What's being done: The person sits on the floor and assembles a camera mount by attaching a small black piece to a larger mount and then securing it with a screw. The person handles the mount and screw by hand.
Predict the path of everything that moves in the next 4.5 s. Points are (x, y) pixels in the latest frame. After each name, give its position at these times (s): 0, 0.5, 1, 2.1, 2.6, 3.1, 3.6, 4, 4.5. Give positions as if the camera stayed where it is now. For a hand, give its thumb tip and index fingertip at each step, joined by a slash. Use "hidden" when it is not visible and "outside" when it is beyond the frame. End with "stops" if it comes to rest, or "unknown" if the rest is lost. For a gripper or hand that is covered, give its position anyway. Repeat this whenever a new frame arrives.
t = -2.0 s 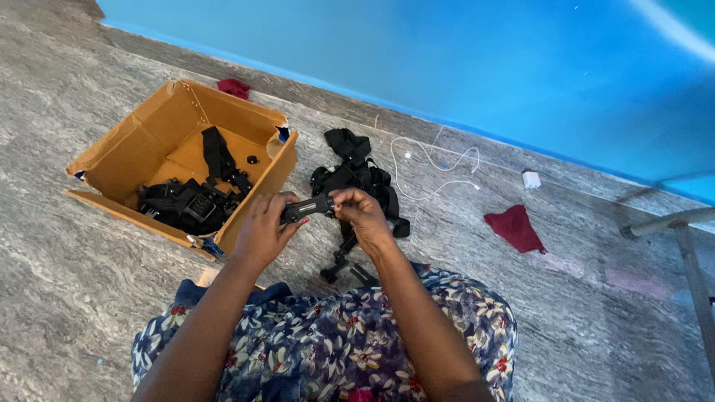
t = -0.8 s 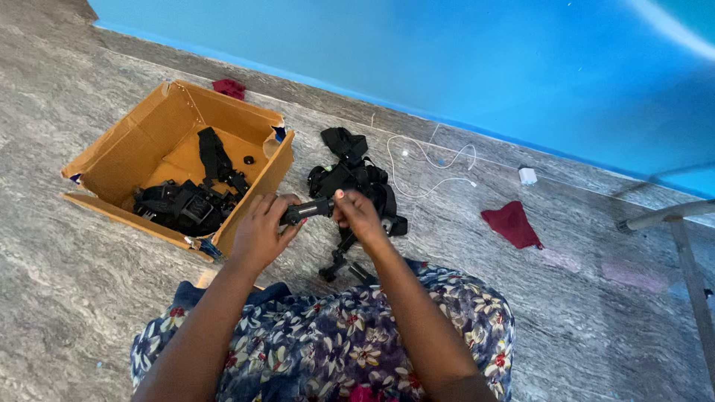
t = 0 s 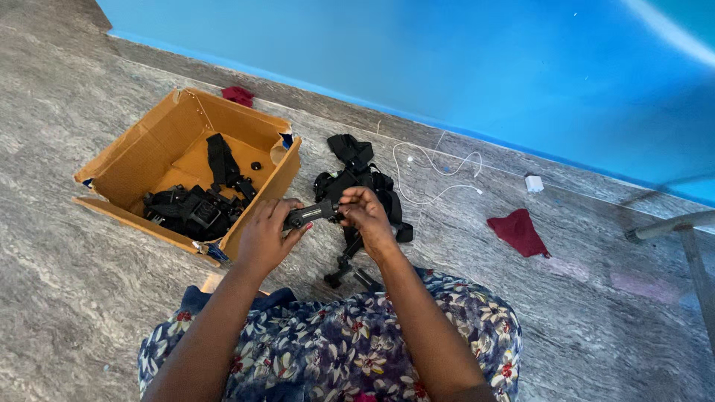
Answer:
left hand: (304, 229)/(297, 206) (302, 245)/(302, 212) (313, 238)/(309, 216) (313, 232)/(299, 213) (311, 232)/(300, 215) (308, 229)/(297, 212) stops
right hand: (346, 206)/(350, 197) (338, 209)/(336, 204) (340, 208)/(337, 199) (340, 201)/(342, 214) (337, 203)/(339, 213) (336, 212)/(334, 207) stops

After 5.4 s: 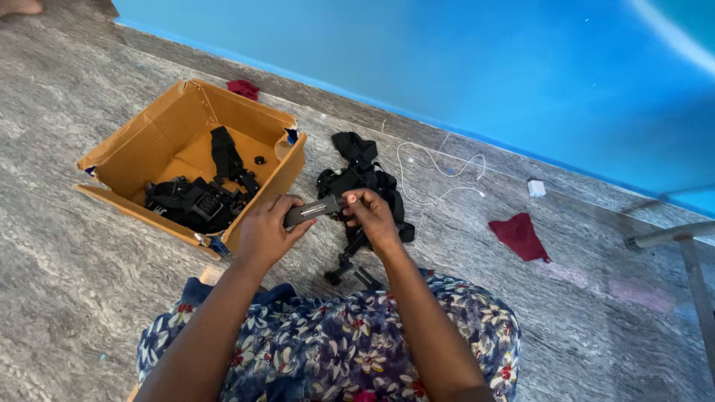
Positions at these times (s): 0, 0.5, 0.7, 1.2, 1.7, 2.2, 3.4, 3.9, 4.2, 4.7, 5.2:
black phone clamp base: (295, 216) (300, 218) (299, 218) (297, 217) (298, 226) (303, 247) (292, 252) stops
black clamp slider with screw: (323, 207) (325, 209) (325, 208) (326, 207) (337, 225) (317, 249) stops
black phone clamp base with mount joint: (336, 274) (336, 274) (336, 274) (336, 274) (336, 274) (336, 274) (340, 264) (320, 223) (324, 220) (346, 226) (338, 224)
left hand: (313, 222)/(298, 207) (313, 224)/(301, 208) (311, 222)/(299, 208) (312, 221)/(301, 204) (301, 238)/(297, 217) (293, 260)/(298, 243) (341, 280)/(333, 271) (307, 207)/(319, 213) (310, 207)/(325, 213) (353, 232)/(340, 215) (328, 206)/(330, 210)
right hand: (351, 196)/(345, 196) (344, 207)/(343, 204) (351, 201)/(349, 199) (348, 201)/(345, 195) (348, 217)/(349, 214) (327, 248)/(328, 242) (351, 261)/(353, 258) (357, 195)/(349, 203) (342, 199)/(336, 208) (350, 205)/(344, 223) (337, 203)/(344, 206)

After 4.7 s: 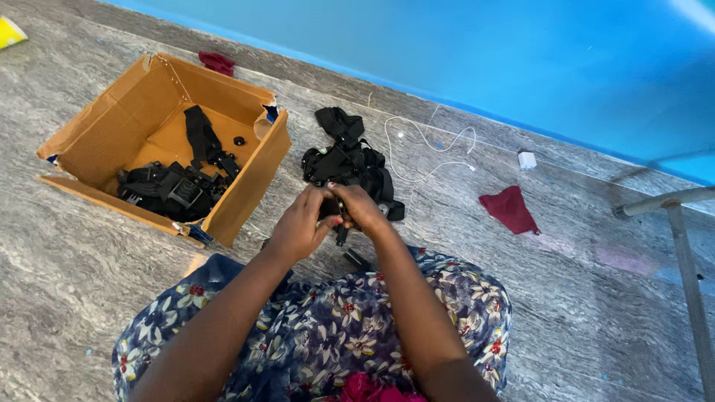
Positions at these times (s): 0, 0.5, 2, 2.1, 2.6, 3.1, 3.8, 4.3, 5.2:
black phone clamp base with mount joint: (328, 208) (320, 206) (311, 186) (311, 186) (316, 191) (323, 185) (233, 150) (260, 175) (292, 190)
black clamp slider with screw: (356, 260) (356, 260) (356, 260) (356, 260) (356, 260) (356, 260) (353, 251) (333, 200) (329, 188)
left hand: (339, 212)/(325, 195) (312, 186)/(315, 190) (306, 177)/(303, 170) (305, 178)/(303, 171) (313, 184)/(308, 175) (317, 192)/(320, 172) (227, 153)/(225, 142) (254, 167)/(255, 160) (307, 201)/(303, 178)
right hand: (335, 184)/(330, 203) (321, 183)/(329, 185) (326, 182)/(328, 171) (320, 185)/(322, 180) (321, 184)/(327, 175) (333, 176)/(324, 200) (354, 258)/(352, 240) (336, 195)/(330, 186) (335, 191)/(331, 173)

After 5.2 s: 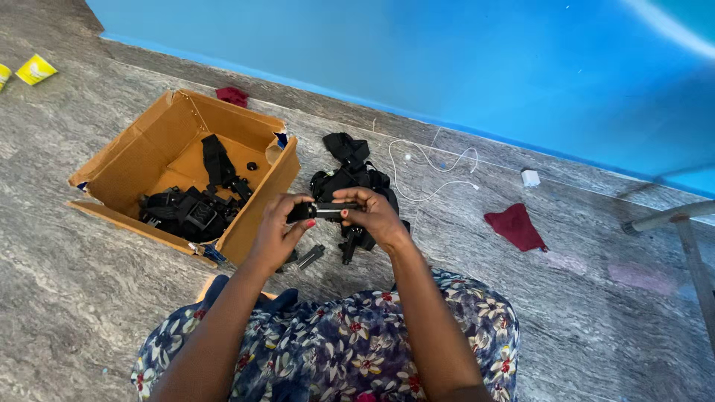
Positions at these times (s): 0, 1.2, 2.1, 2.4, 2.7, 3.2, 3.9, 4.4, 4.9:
black phone clamp base with mount joint: (299, 211) (306, 221) (312, 224) (304, 224) (301, 217) (290, 218) (288, 219) stops
left hand: (314, 222)/(311, 200) (313, 230)/(308, 210) (312, 220)/(318, 215) (309, 216)/(315, 214) (314, 224)/(314, 203) (300, 212)/(299, 196) (301, 215)/(301, 194) (298, 211)/(295, 188) (298, 207)/(293, 186)
right hand: (341, 212)/(337, 195) (337, 215)/(328, 207) (346, 208)/(340, 189) (349, 206)/(342, 188) (350, 198)/(346, 185) (338, 202)/(335, 188) (338, 201)/(336, 185) (336, 201)/(333, 186) (332, 204)/(332, 186)

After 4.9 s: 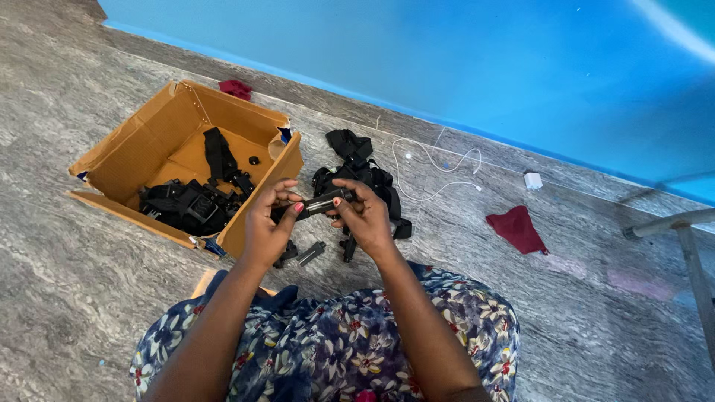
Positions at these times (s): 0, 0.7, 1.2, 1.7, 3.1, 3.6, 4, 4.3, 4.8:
black phone clamp base with mount joint: (287, 212) (294, 214) (304, 217) (297, 210) (295, 212) (303, 217) stops
left hand: (302, 204)/(297, 182) (302, 207)/(300, 189) (322, 227)/(311, 196) (317, 218)/(297, 184) (311, 216)/(302, 198) (322, 224)/(313, 204) stops
right hand: (336, 202)/(336, 183) (324, 209)/(338, 182) (328, 207)/(345, 179) (330, 205)/(342, 181) (349, 193)/(347, 171) (358, 192)/(352, 201) (359, 190)/(356, 188) (356, 189)/(357, 205) (354, 193)/(353, 200)

